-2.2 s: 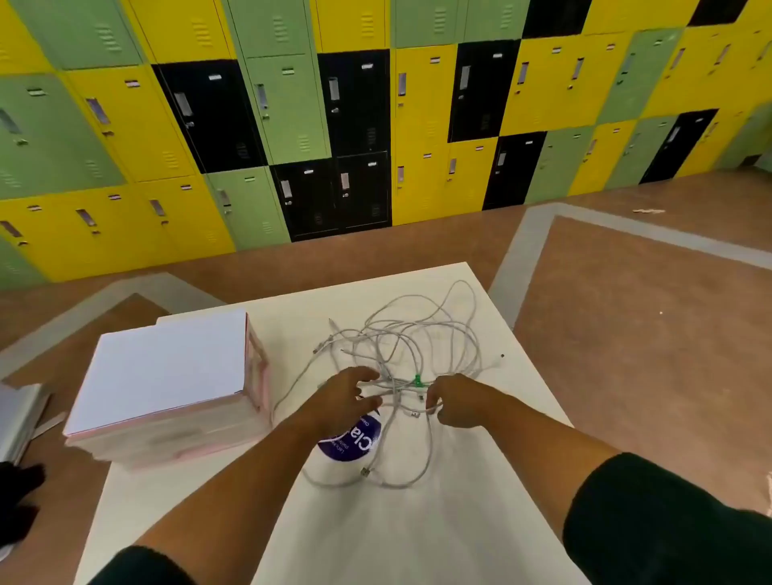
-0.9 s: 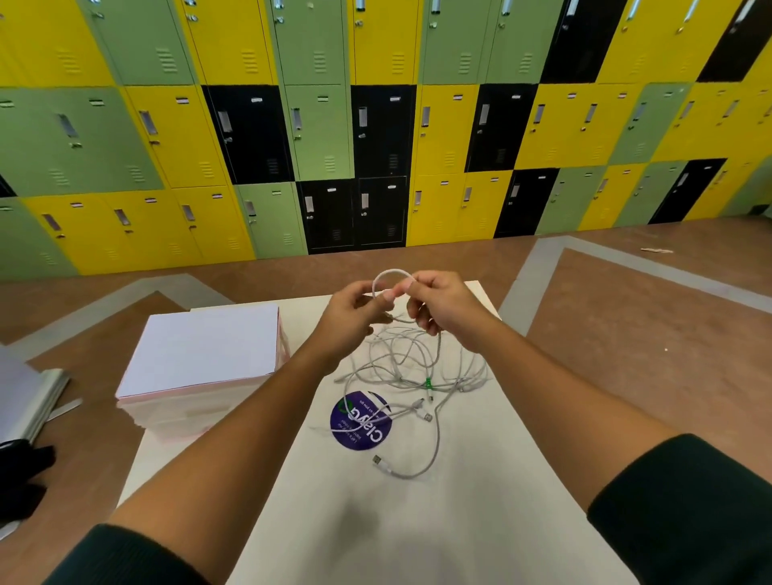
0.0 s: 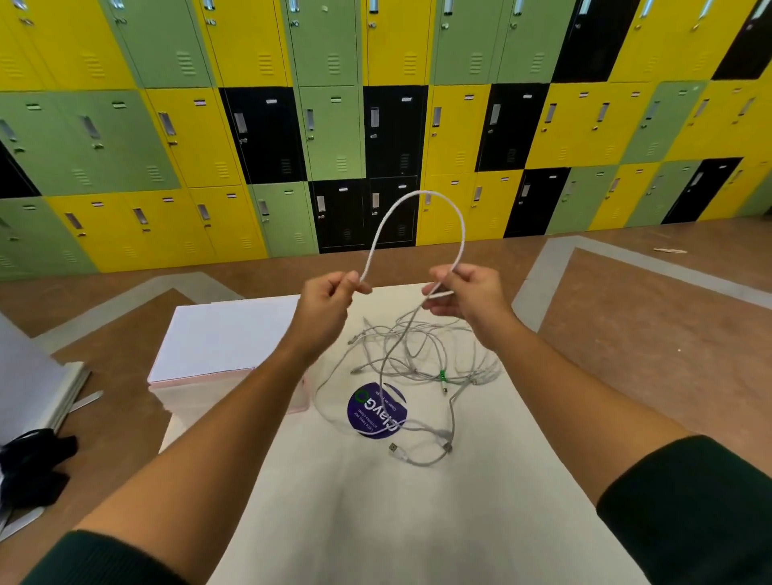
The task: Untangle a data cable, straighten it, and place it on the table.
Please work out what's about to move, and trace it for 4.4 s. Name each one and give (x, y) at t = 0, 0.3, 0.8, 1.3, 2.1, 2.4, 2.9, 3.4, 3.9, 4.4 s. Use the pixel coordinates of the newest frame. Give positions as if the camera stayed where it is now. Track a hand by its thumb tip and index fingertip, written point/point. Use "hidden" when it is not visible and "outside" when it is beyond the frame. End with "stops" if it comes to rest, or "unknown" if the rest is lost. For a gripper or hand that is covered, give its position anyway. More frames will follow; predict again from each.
white data cable: (425, 192) (442, 195) (318, 173) (312, 290) (420, 444) (420, 438) (428, 452) (419, 490) (422, 489) (412, 494)
left hand: (352, 272)/(367, 289) (394, 313)/(405, 318) (359, 294)/(379, 299) (322, 369)/(339, 381) (293, 502)/(303, 520) (335, 479)/(344, 493) (319, 479)/(322, 508) (285, 509)/(296, 521) (282, 509)/(285, 530) (270, 501)/(256, 533)
right hand: (439, 274)/(431, 277) (411, 233)/(402, 238) (370, 343)/(380, 328) (383, 365)/(386, 373) (558, 453)/(539, 441) (435, 422)/(421, 408) (351, 458)/(348, 462) (319, 510)/(313, 502) (327, 507)/(325, 506) (278, 509)/(275, 521)

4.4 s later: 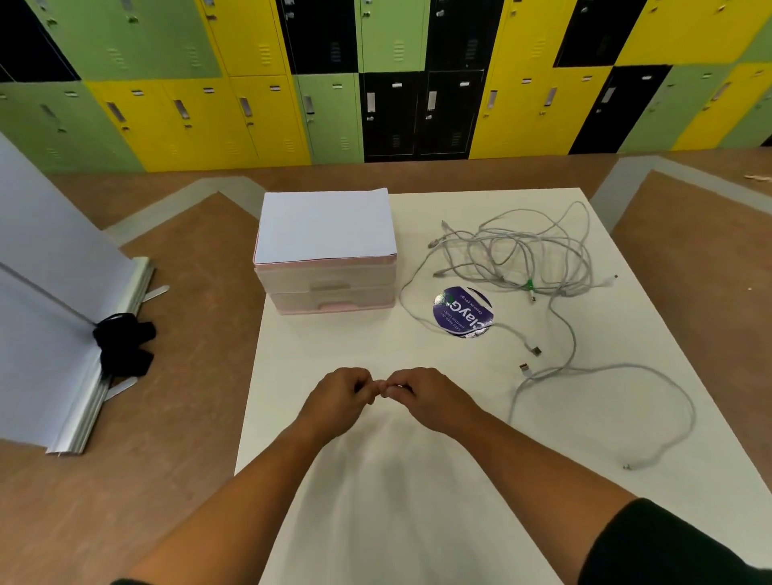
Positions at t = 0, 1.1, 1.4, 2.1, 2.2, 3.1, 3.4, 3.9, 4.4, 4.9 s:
white data cable: (522, 384) (488, 397) (489, 395) (466, 370) (458, 369) (470, 369) (474, 392) (472, 383) (465, 372) (445, 397)
left hand: (381, 378)/(369, 403) (362, 419)/(365, 413) (361, 417)/(356, 432) (331, 409)/(322, 420) (346, 408)/(332, 402) (458, 373)/(463, 353) (471, 383)/(470, 384) (470, 379)/(466, 382) (465, 369)/(466, 372) (459, 393)/(461, 394)
right hand: (388, 386)/(384, 396) (399, 414)/(400, 419) (397, 414)/(393, 417) (496, 377)/(483, 372) (486, 379)/(475, 373) (529, 387)/(523, 386) (536, 391)/(527, 390) (535, 369)/(526, 362) (529, 370)/(523, 381) (537, 358)/(529, 340)

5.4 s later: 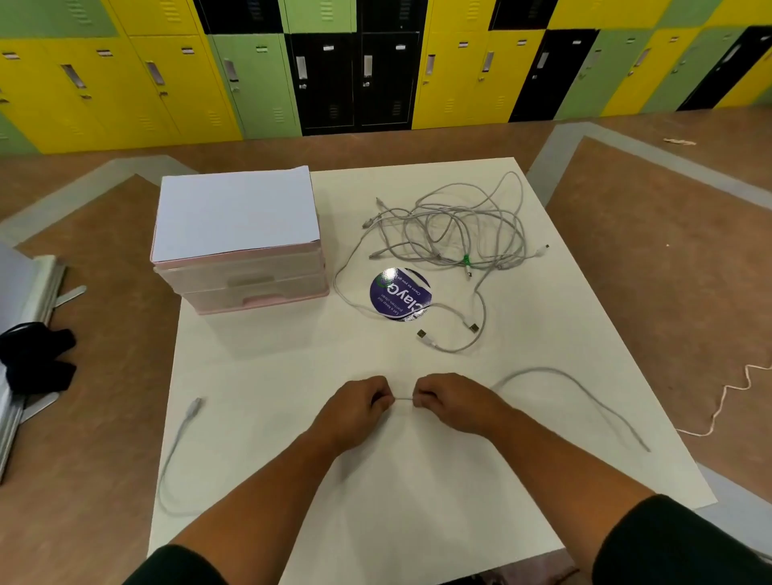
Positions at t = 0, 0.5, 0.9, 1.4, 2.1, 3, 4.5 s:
white data cable: (393, 398) (383, 415) (358, 420) (364, 424) (394, 411) (414, 406) (434, 398)
left hand: (390, 395)/(388, 405) (396, 408)/(386, 412) (461, 388)/(456, 384) (451, 387)/(447, 393) (451, 379)/(458, 380) (398, 406)/(400, 412) (294, 424)/(285, 428)
right hand: (418, 396)/(418, 403) (486, 376)/(481, 381) (468, 384)/(461, 385) (559, 374)/(551, 377) (626, 371)/(618, 372) (534, 377)/(535, 375) (625, 388)/(615, 376)

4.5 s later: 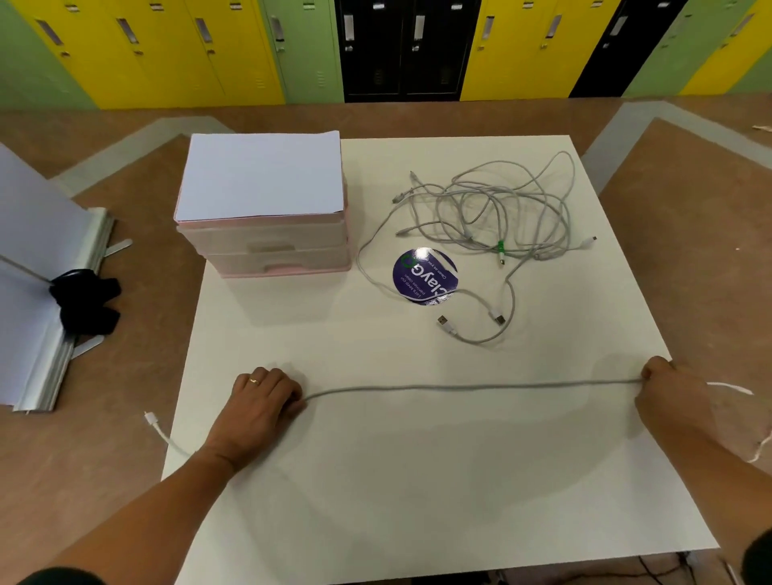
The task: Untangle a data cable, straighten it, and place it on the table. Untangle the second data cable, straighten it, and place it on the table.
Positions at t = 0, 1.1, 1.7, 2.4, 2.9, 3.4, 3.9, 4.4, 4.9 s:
white data cable with green tie: (532, 253) (532, 253) (532, 253) (532, 253) (519, 252) (517, 250) (494, 275) (458, 200) (450, 267)
left hand: (300, 396)/(291, 399) (188, 406)/(188, 413) (166, 405)/(181, 397) (360, 380)/(356, 379) (460, 292)/(459, 308) (464, 267)/(474, 282) (440, 260)/(445, 278) (444, 249)/(434, 240) (438, 222)/(448, 249)
right hand: (660, 403)/(651, 388) (345, 383)/(340, 386) (335, 382)/(335, 388) (431, 333)/(432, 319) (473, 295)/(469, 302) (487, 300)/(477, 304) (515, 280)/(506, 272) (500, 216)/(497, 215) (471, 269)/(464, 260)

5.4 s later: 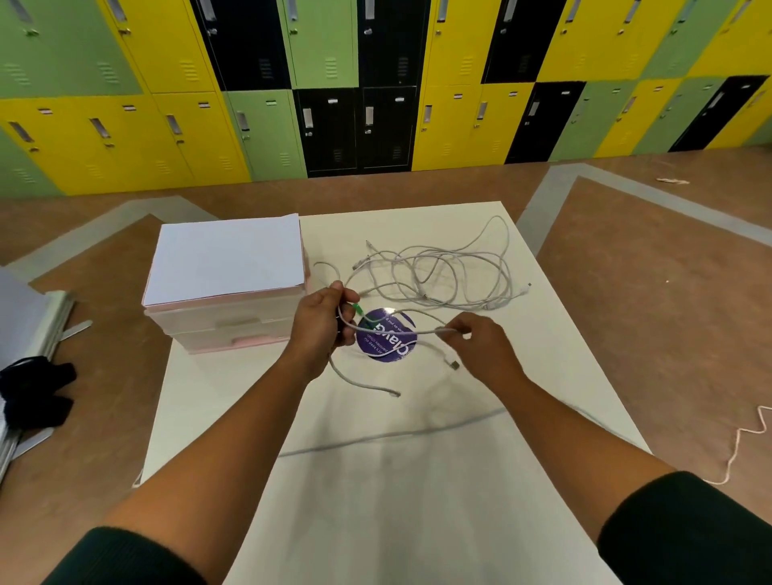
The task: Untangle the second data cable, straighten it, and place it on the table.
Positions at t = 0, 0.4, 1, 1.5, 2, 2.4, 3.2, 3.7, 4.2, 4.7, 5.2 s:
white data cable with green tie: (398, 332) (399, 310) (414, 324) (415, 313) (428, 334) (430, 349) (455, 371) (508, 399) (528, 414) (529, 423) (501, 359)
left hand: (337, 285)/(358, 301) (351, 316)/(350, 318) (359, 307)/(355, 329) (364, 332)/(356, 342) (381, 353)/(366, 357) (383, 366)/(382, 366) (344, 346)/(352, 355) (347, 355)/(350, 367) (316, 366)/(325, 369) (336, 364)/(335, 373) (332, 368)/(335, 368)
right hand: (441, 328)/(450, 341) (461, 259)/(481, 286) (481, 325)/(494, 310) (468, 366)/(465, 374) (568, 390)/(560, 384) (395, 344)/(397, 331) (398, 374)/(398, 340) (374, 348)/(374, 353) (395, 354)/(384, 350) (353, 362)/(352, 367) (364, 365)/(357, 378)

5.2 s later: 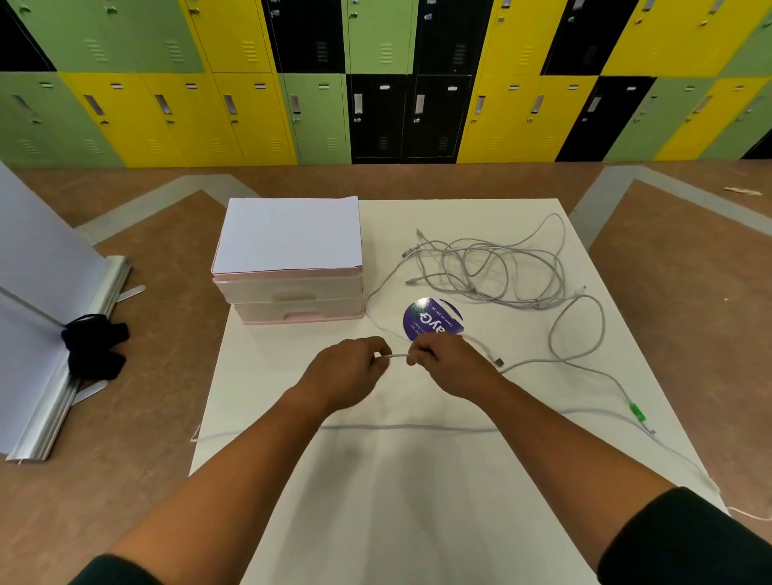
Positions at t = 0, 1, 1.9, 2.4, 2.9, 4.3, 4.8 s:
white data cable with green tie: (557, 359) (542, 380) (528, 360) (489, 357) (480, 363) (438, 354) (414, 363)
left hand: (386, 350)/(387, 351) (361, 370)/(363, 372) (358, 350)/(363, 357) (397, 358)/(403, 354) (389, 353)/(367, 372) (375, 355)/(380, 363) (427, 357)/(427, 365)
right hand: (417, 350)/(409, 363) (428, 351)/(428, 360) (451, 347)/(452, 353) (407, 358)/(410, 358) (423, 357)/(421, 355) (478, 349)/(476, 357) (457, 358)/(456, 361)

